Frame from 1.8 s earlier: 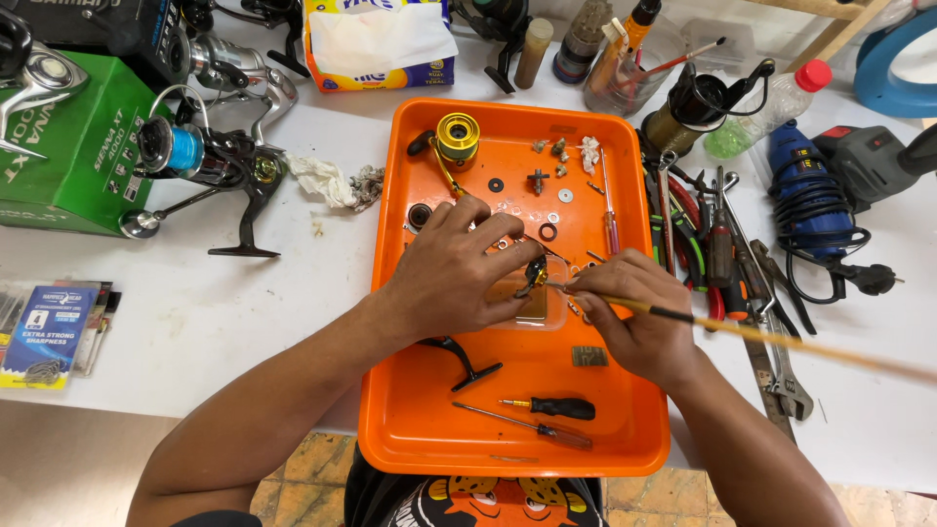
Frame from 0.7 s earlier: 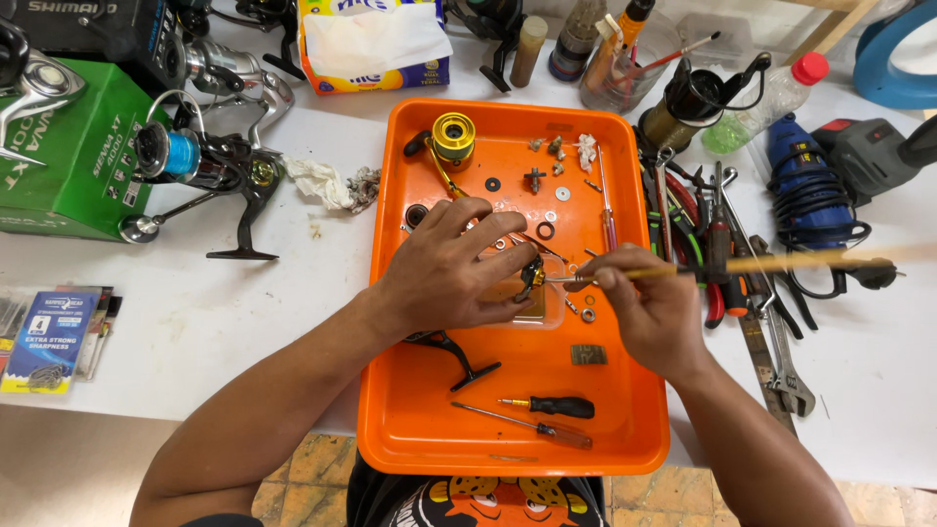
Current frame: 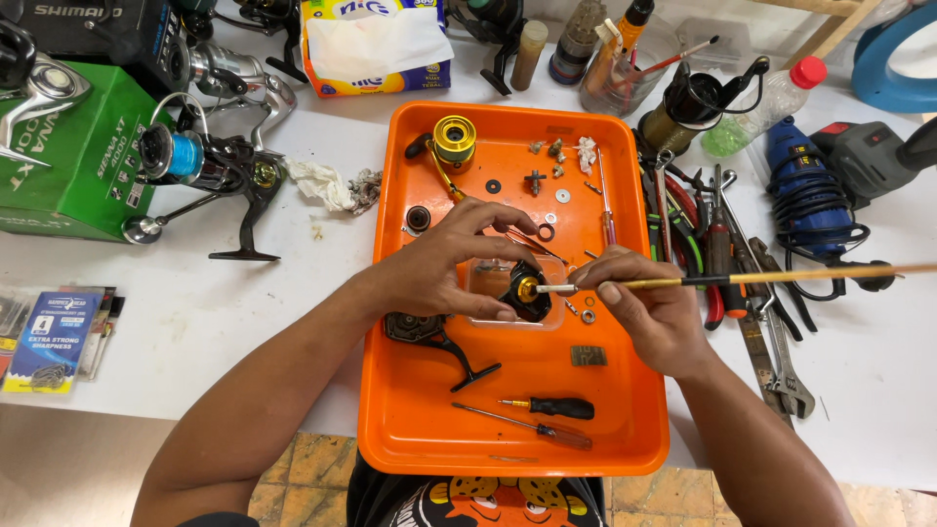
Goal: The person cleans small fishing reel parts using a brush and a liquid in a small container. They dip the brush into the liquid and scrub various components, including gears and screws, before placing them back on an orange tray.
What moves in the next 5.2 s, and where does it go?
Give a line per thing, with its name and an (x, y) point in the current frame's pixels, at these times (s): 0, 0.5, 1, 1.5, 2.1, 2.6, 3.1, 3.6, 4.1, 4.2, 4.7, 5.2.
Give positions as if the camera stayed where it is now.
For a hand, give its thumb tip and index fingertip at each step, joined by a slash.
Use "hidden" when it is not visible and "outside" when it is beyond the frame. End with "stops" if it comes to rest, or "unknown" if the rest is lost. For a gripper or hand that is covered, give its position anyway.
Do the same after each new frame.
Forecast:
long wooden paintbrush: (729, 278) (718, 258) (680, 372) (746, 260) (608, 375) (663, 358) (669, 350) (696, 317) (681, 305) (685, 275) (649, 352) (662, 344)
black reel side cover with gold ring: (527, 291) (529, 263) (520, 275) (527, 272) (539, 277) (549, 276) (538, 283) (527, 276) (522, 276) (520, 273) (548, 289) (563, 307)
left hand: (517, 325)/(543, 262) (527, 279)/(534, 244) (528, 293)/(527, 247) (527, 293)/(531, 248) (531, 317)/(538, 248) (524, 326)/(530, 238) (534, 314)/(539, 250) (529, 302)/(529, 251) (527, 292)/(532, 252) (516, 282)/(527, 249) (537, 290)/(554, 293) (531, 308)/(567, 317)
right hand: (602, 282)/(579, 285) (600, 268)/(574, 270) (566, 314)/(555, 302) (633, 255)/(601, 261) (545, 300)/(555, 257) (579, 272)/(571, 282) (579, 275)/(574, 265) (569, 288)/(560, 278) (568, 276)/(557, 277) (565, 283)/(556, 296) (556, 310)/(543, 266) (553, 333)/(540, 298)

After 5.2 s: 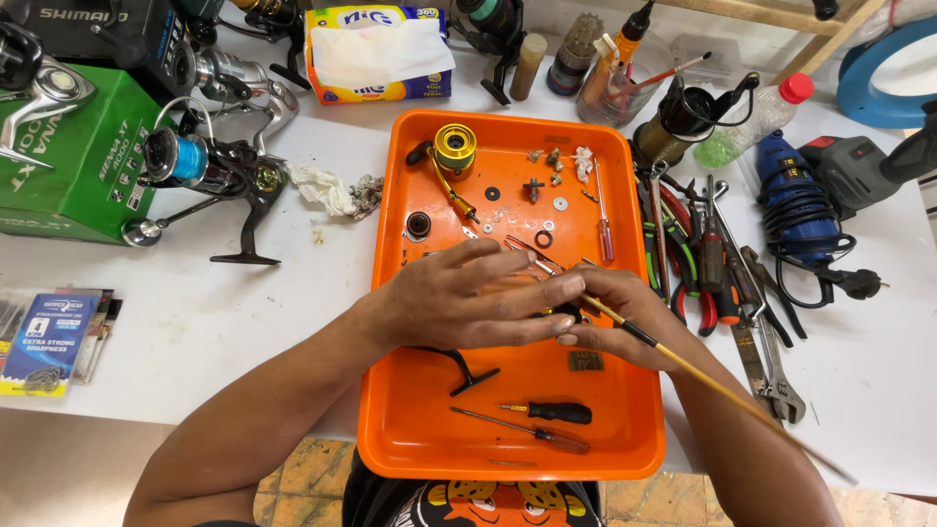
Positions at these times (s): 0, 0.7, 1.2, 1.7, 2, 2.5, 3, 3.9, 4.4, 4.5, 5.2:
long wooden paintbrush: (660, 348) (611, 370) (652, 354) (654, 348) (655, 348) (654, 343) (715, 300) (660, 295) (690, 272) (694, 275) (696, 296)
black reel side cover with gold ring: (564, 312) (536, 292) (515, 179) (512, 173) (511, 169) stops
small round black bearing: (419, 224) (419, 224) (419, 224) (419, 224) (419, 224) (419, 224) (419, 224) (422, 224) (481, 251) (490, 265) (510, 287)
left hand: (533, 311)/(569, 321) (528, 316)/(535, 273) (498, 209)/(515, 154) (509, 149)/(512, 145) (507, 159)/(511, 152) (455, 111)/(453, 113) (441, 200)/(441, 191) (412, 231)/(414, 218) (480, 268)/(497, 223) (488, 283)/(510, 232) (506, 299)/(531, 258)
right hand: (554, 337)/(541, 302) (536, 310)/(542, 263) (573, 292)/(586, 230) (580, 283)/(584, 234) (584, 280)/(586, 234) (597, 259)/(584, 231) (599, 256)/(580, 241) (566, 275)/(551, 265) (584, 287)/(585, 279) (589, 290)/(591, 279) (584, 295)/(581, 290)

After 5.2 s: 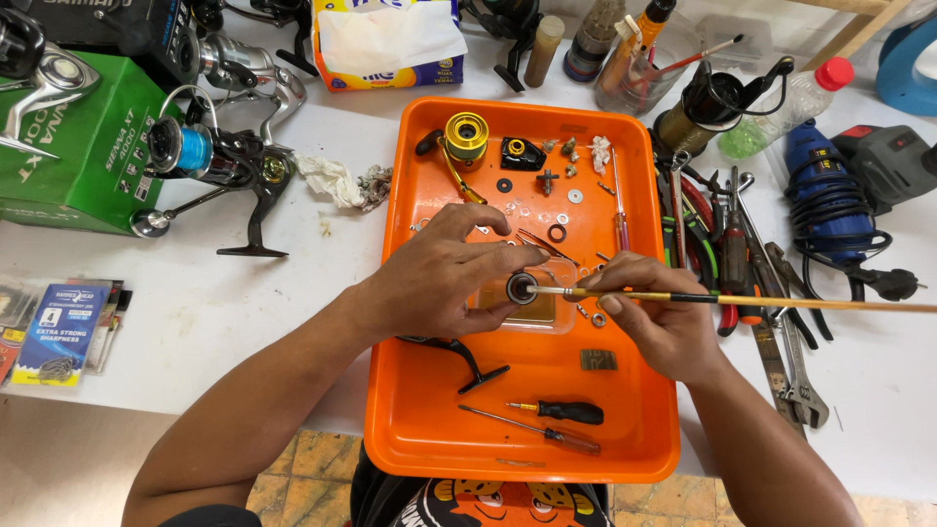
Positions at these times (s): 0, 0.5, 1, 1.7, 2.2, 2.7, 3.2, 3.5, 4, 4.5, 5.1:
long wooden paintbrush: (720, 300) (722, 314) (726, 302) (713, 318) (663, 299) (666, 317) (698, 326) (703, 323) (703, 325) (722, 321) (629, 375)
small round black bearing: (521, 288) (521, 292) (521, 289) (520, 287) (511, 272) (514, 276) (519, 285) (519, 286) (519, 289) (517, 287) (544, 301)
left hand: (517, 298)/(544, 256) (520, 296)/(548, 264) (520, 294)/(545, 259) (516, 294)/(545, 251) (507, 281)/(533, 235) (507, 283)/(535, 241) (518, 291)/(544, 251) (518, 291)/(544, 253) (516, 293)/(548, 254) (516, 292)/(542, 251) (544, 319)/(556, 259)
right hand: (600, 296)/(596, 290) (598, 295)/(588, 290) (603, 290)/(594, 290) (589, 303)/(576, 302) (566, 293)/(567, 298) (563, 302)/(563, 300) (580, 305)/(569, 303) (584, 305)/(572, 303) (587, 302)/(572, 300) (605, 290)/(589, 289) (558, 305)/(557, 288)

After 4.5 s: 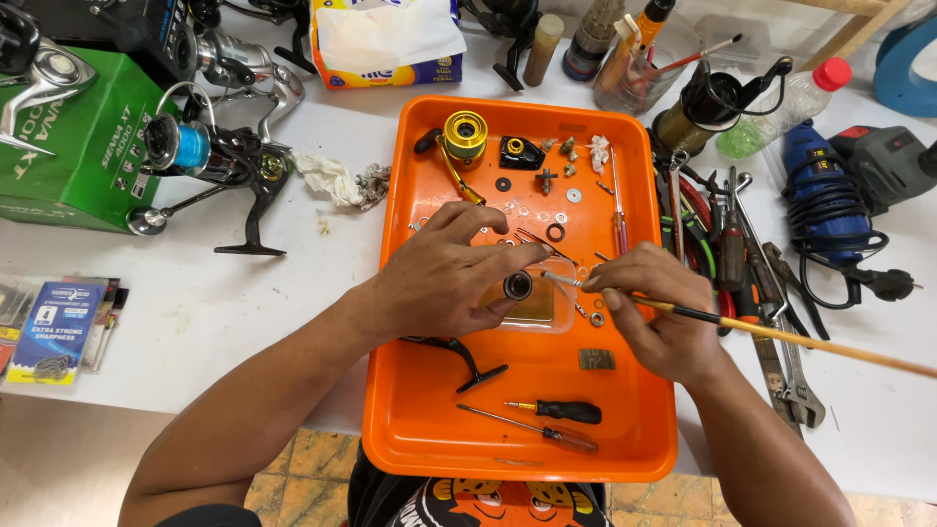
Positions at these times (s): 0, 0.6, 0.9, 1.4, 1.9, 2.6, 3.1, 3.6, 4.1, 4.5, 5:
long wooden paintbrush: (722, 321) (628, 374) (632, 378) (608, 368) (573, 365) (555, 367) stops
small round black bearing: (517, 285) (544, 300) (549, 300) (517, 250) (518, 256) (516, 258) (519, 265) (518, 259) (525, 255) (532, 266) (534, 274)
small crumpled tissue wad: (599, 152) (599, 152) (599, 152) (599, 152) (599, 152) (599, 152) (597, 149) (573, 207) (538, 251) (544, 263) (543, 266)
left hand: (515, 291)/(542, 250) (544, 318)/(556, 258) (545, 324)/(554, 268) (517, 274)/(517, 227) (521, 277)/(519, 233) (524, 282)/(521, 232) (522, 288)/(519, 242) (520, 278)/(518, 243) (525, 275)/(520, 237) (532, 283)/(529, 266) (532, 289)/(529, 273)
right hand: (605, 289)/(589, 288) (557, 304)/(556, 287) (559, 308)/(560, 285) (560, 288)/(557, 285) (562, 289)/(541, 282) (577, 269)/(550, 258) (605, 148)/(612, 143) (586, 227)/(608, 226) (542, 273)/(540, 244) (547, 265)/(553, 261) (554, 262)/(561, 270)

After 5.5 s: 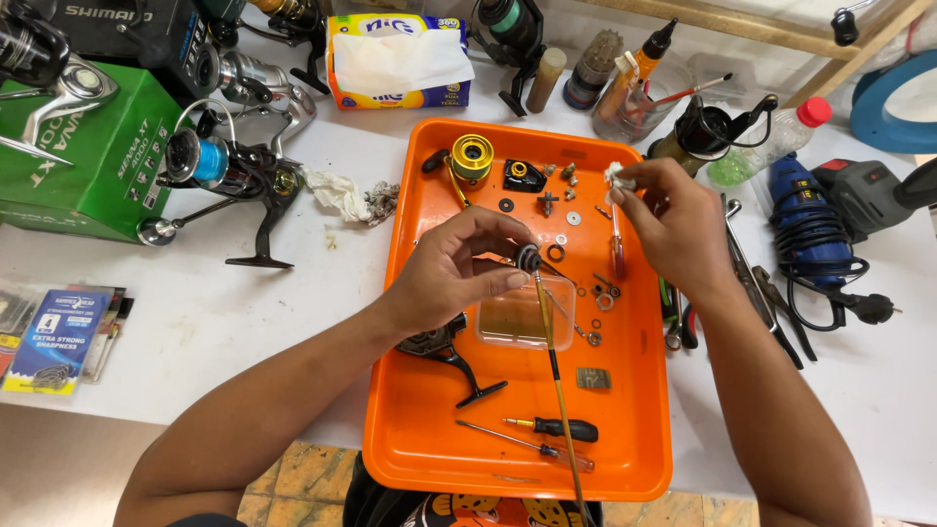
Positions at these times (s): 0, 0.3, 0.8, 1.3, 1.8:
small round black bearing: (527, 258) (526, 256) (533, 265) (539, 283) (544, 294)
small crumpled tissue wad: (616, 179) (590, 177) stops
left hand: (523, 282)/(524, 237) (517, 274)/(523, 240) (523, 270)/(530, 232) (532, 290)/(537, 245) (534, 305)/(536, 236)
right hand: (616, 194)/(623, 173) (608, 178)/(606, 156) (542, 290)/(550, 248) (541, 301)/(544, 266) (539, 315)/(540, 268)

